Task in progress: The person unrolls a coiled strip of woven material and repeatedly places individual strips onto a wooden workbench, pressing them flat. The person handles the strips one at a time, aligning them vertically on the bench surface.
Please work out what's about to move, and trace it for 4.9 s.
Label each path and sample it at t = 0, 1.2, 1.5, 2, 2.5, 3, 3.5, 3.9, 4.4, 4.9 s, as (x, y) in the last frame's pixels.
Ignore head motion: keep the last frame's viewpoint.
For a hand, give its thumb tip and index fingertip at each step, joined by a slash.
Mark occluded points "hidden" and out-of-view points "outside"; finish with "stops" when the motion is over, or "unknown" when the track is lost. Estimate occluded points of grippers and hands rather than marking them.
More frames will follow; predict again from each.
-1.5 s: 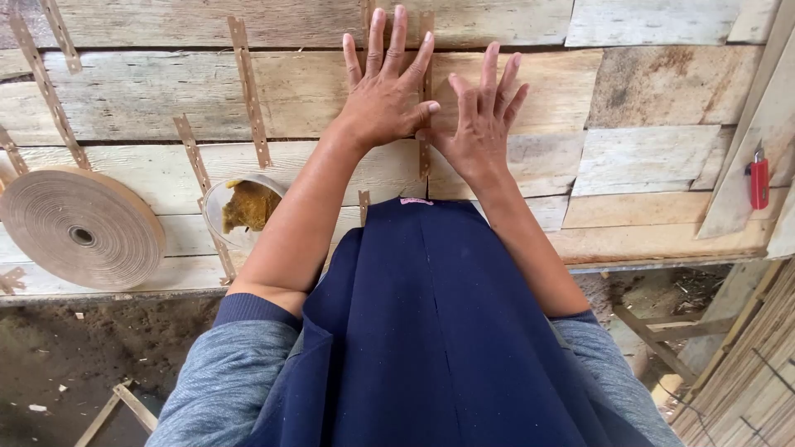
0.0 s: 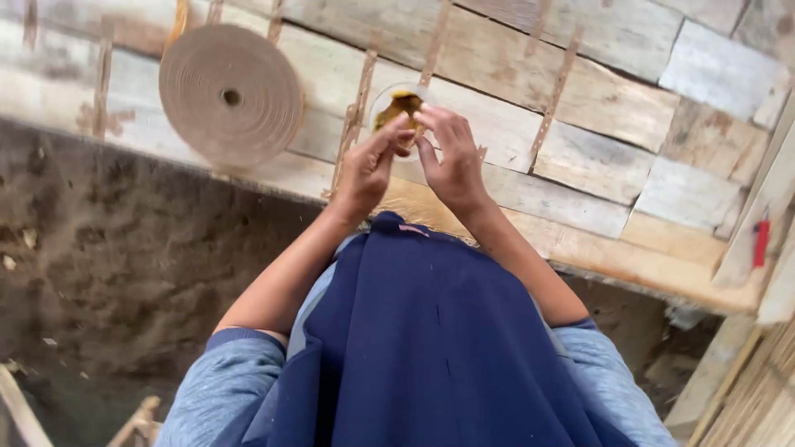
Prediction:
large roll of brown tape: (231, 97) (204, 90) (189, 94) (159, 96) (159, 96) (159, 96) (159, 96) (159, 96) (202, 96) (204, 93)
perforated brown tape strip: hidden hidden hidden (75, 139) (217, 141) (94, 131) (101, 144) (188, 156) (177, 56) (191, 123)
left hand: (396, 139)/(407, 115) (160, 98)/(140, 28) (147, 141)/(152, 75) (163, 174)/(185, 168) (184, 203)/(223, 218) (75, 154)/(146, 188) (81, 82)/(133, 78) (211, 197)/(240, 206) (174, 95)/(191, 96) (182, 87)/(187, 83)
right hand: (416, 136)/(414, 113) (222, 106)/(217, 94) (217, 106)/(210, 94) (229, 115)/(226, 110) (168, 65)/(214, 53) (129, 97)/(153, 134) (124, 215)/(91, 189) (116, 93)/(132, 62) (173, 32)/(126, 4) (178, 79)/(186, 74)

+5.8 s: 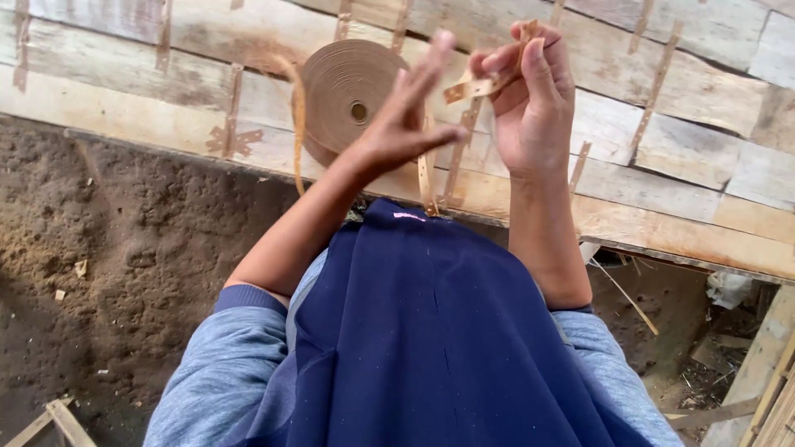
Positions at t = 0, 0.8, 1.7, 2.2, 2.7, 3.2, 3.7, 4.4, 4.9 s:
perforated brown tape strip: (478, 87) (560, 104) (568, 109) (682, 156) (745, 152) (674, 165) (661, 161) (665, 165) (658, 168)
left hand: (468, 135)/(448, 40) (511, 145)/(511, 172) (647, 175)/(639, 185) (645, 213)/(654, 197) (667, 181)/(660, 177) (659, 138)/(667, 138) (644, 125)/(640, 128) (648, 141)/(664, 133) (646, 151)/(655, 133)
right hand: (532, 48)/(517, 34) (654, 79)/(695, 42) (517, 170)/(505, 117) (730, 131)/(715, 111) (711, 182)/(715, 173) (645, 194)/(645, 195) (636, 192)/(641, 200) (635, 188)/(638, 198) (631, 189)/(631, 198)

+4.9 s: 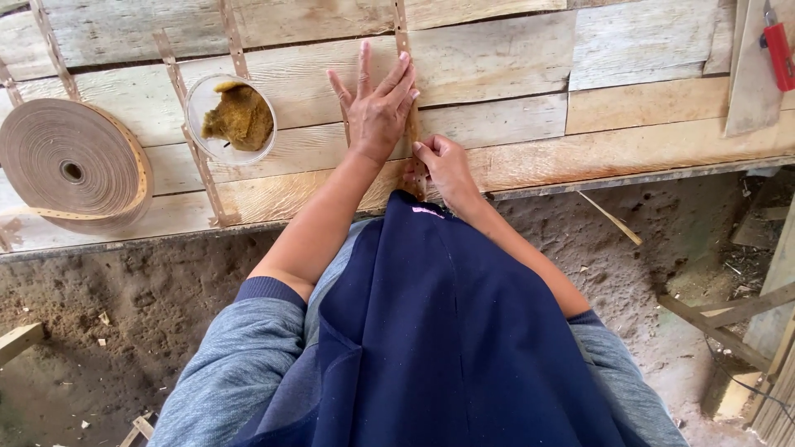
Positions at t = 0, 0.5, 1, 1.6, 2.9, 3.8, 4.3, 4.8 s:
clear plastic tub with yellow sponge: (232, 119) (232, 119) (232, 119) (232, 119) (232, 119) (231, 111) (346, 74) (490, 51)
perforated brown tape strip: (414, 114) (411, 118) (412, 110) (411, 98) (408, 90) (405, 68) stops
perforated brown tape strip: hidden hidden hidden hidden (436, 79) (301, 116) (361, 114) (523, 108)
left hand: (415, 91)/(415, 64) (414, 100)/(414, 64) (423, 126)/(415, 65) (394, 126)/(412, 60) (418, 134)/(403, 56) (219, 129)/(162, 113) (313, 105)/(298, 79) (484, 70)/(475, 30)
right hand: (413, 143)/(416, 155) (410, 142)/(414, 158) (414, 142)/(417, 156) (406, 133)/(399, 138) (396, 105)/(437, 69) (278, 135)/(298, 116) (335, 116)/(362, 110) (510, 102)/(542, 103)

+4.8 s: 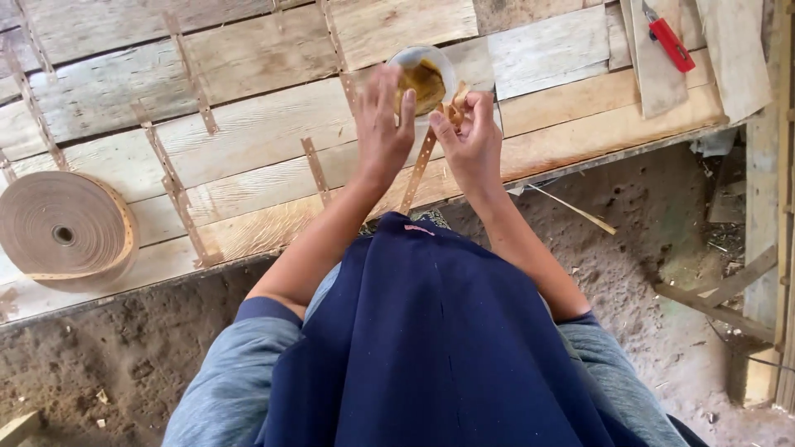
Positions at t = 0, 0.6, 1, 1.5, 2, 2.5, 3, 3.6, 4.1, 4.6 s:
perforated brown tape strip: (445, 118) (448, 68) (424, 67) (435, 51) (416, 94) (503, 75) (584, 69) (505, 95) (498, 57) (464, 6)
left hand: (412, 95)/(400, 65) (405, 138)/(414, 155) (396, 130)/(407, 127) (401, 108)/(374, 86) (423, 112)/(432, 76) (493, 139)/(508, 126) (519, 143)/(525, 136) (494, 61)/(501, 61) (495, 5)/(501, 10) outside
right hand: (433, 114)/(460, 112) outside/(497, 13) (490, 5)/outside (407, 137)/(397, 89) (409, 138)/(397, 89) (487, 54)/(475, 63) (587, 71)/(562, 55) (512, 126)/(514, 128) (499, 105)/(499, 110) (469, 61)/(467, 55)

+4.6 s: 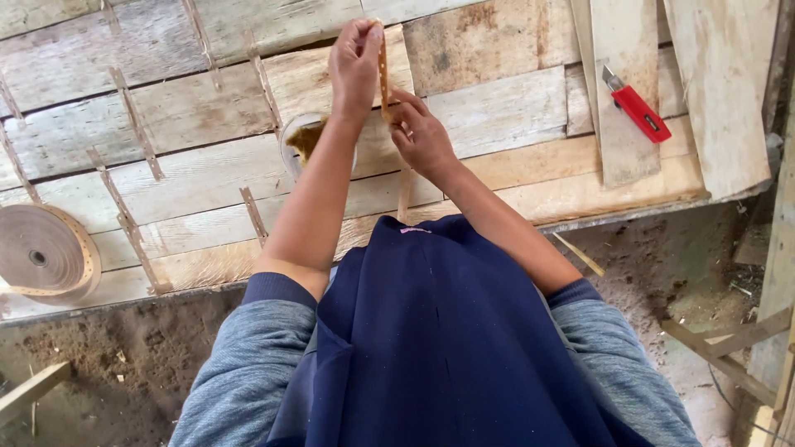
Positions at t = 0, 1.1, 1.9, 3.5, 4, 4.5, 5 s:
clear plastic tub with yellow sponge: (313, 145) (277, 86) stops
perforated brown tape strip: (384, 77) (367, 112) (417, 90) (394, 75) (408, 73) (414, 72) (407, 69)
left hand: (379, 30)/(386, 38) (251, 108)/(224, 74) (370, 77)/(383, 32) unknown
right hand: (396, 127)/(393, 122) (367, 144)/(359, 144) (411, 118)/(404, 112) (389, 118)/(393, 117) (419, 129)/(423, 138) (423, 120)/(429, 131) (416, 120)/(421, 131)

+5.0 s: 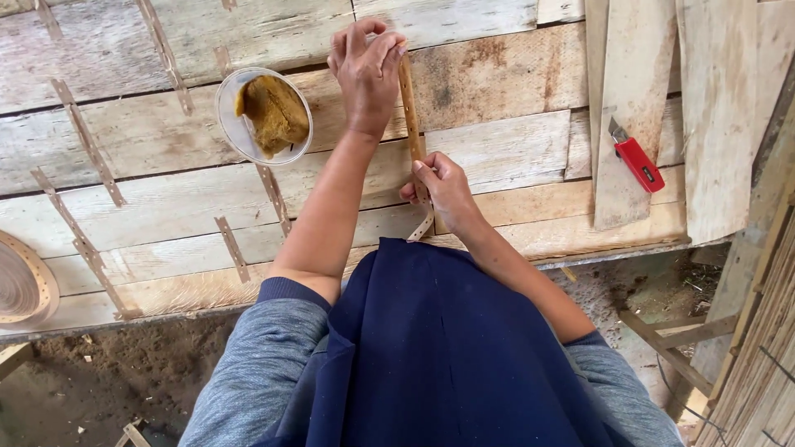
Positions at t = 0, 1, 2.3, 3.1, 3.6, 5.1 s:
perforated brown tape strip: (410, 109) (408, 103) (412, 115) (413, 107) (411, 108) (408, 84)
left hand: (404, 45)/(401, 43) (398, 42)/(389, 27) (413, 87)/(408, 39) (417, 122)/(420, 84) (425, 148)/(419, 88) (421, 147)/(392, 69)
right hand: (416, 163)/(421, 175) (413, 158)/(418, 170) (411, 157)/(419, 173) (412, 155)/(417, 173) (413, 157)/(411, 169) (400, 71)/(445, 43)

